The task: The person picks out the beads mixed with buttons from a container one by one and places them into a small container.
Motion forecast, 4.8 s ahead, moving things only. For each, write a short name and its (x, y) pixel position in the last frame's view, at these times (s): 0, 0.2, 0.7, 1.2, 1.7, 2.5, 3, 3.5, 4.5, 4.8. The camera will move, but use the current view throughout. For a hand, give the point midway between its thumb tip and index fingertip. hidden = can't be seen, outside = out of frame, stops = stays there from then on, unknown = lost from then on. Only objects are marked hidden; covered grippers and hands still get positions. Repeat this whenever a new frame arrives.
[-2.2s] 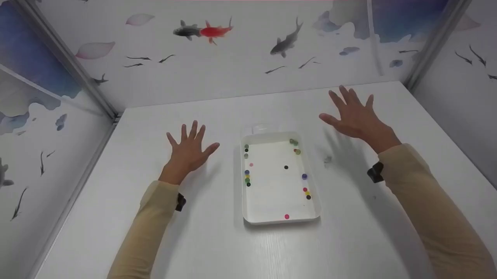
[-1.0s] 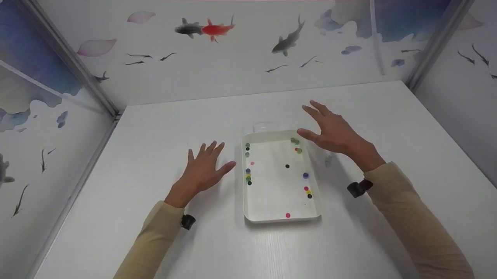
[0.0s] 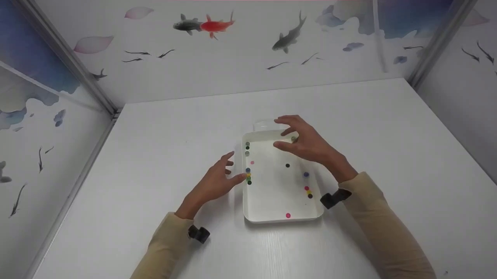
green glass bead: (249, 179) (249, 179) (249, 179) (249, 179) (249, 179) (249, 179) hidden hidden (248, 172) (247, 168)
left hand: (244, 164) (246, 166) (249, 171) stops
right hand: (278, 135) (274, 140) (265, 153) (259, 162) (256, 171) (254, 174) (253, 176) (252, 179) (252, 173) (253, 169)

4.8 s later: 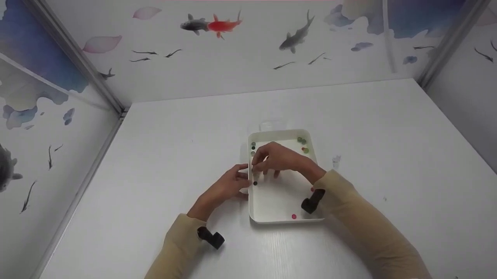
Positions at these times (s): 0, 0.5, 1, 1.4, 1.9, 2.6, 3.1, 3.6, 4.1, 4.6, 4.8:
green glass bead: (253, 168) (253, 154) (254, 143) (260, 132) (266, 120) (274, 115) (280, 114) (281, 116) (281, 116) (270, 129) hidden
right hand: (258, 169) (258, 157) (259, 145) (263, 134) (269, 122) (277, 117) (283, 116) (284, 118) stops

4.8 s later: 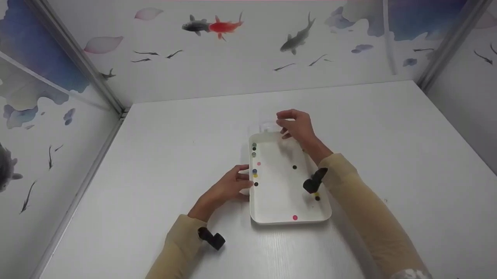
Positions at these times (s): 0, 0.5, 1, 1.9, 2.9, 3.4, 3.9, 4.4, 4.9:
right hand: (281, 120) (280, 119) (274, 124) (265, 139) (262, 154) (262, 163) (261, 166) (260, 169) (259, 171)

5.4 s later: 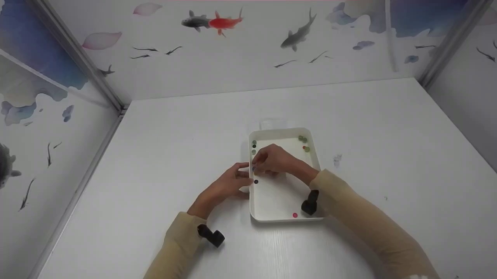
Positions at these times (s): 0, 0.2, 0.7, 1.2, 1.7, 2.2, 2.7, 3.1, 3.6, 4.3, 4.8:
blue glass bead: (254, 167) (254, 167) (254, 167) (255, 161) (257, 158) (260, 151) (261, 145) (264, 140) (270, 128) (274, 120) (278, 117)
right hand: (258, 169) (259, 170) (258, 169) (259, 163) (261, 161) (263, 153) (265, 146) (267, 141) (272, 129) (276, 121) (281, 118)

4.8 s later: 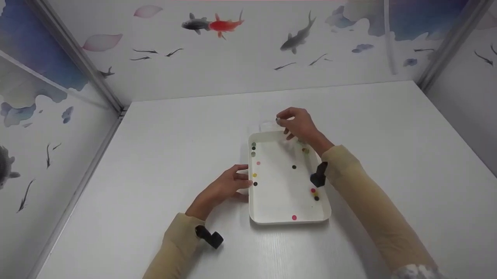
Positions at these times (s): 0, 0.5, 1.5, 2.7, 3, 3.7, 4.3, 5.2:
right hand: (281, 120) (282, 120) (283, 119) (280, 122) (277, 122) (270, 129) (263, 135) (258, 141)

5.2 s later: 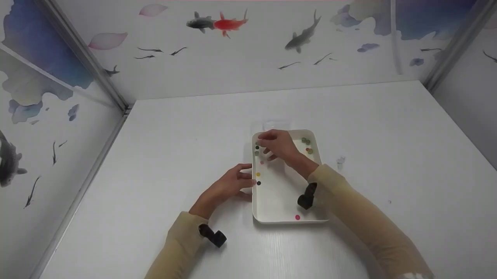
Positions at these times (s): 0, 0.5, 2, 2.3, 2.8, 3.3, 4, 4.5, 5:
pale green glass bead: (257, 153) (257, 153) (257, 153) (257, 153) (257, 153) (257, 153) (256, 152) (257, 147) (258, 137)
right hand: (261, 141) (263, 144) (260, 153) (260, 154) (259, 155) (259, 154) (259, 153) (261, 148) (262, 138)

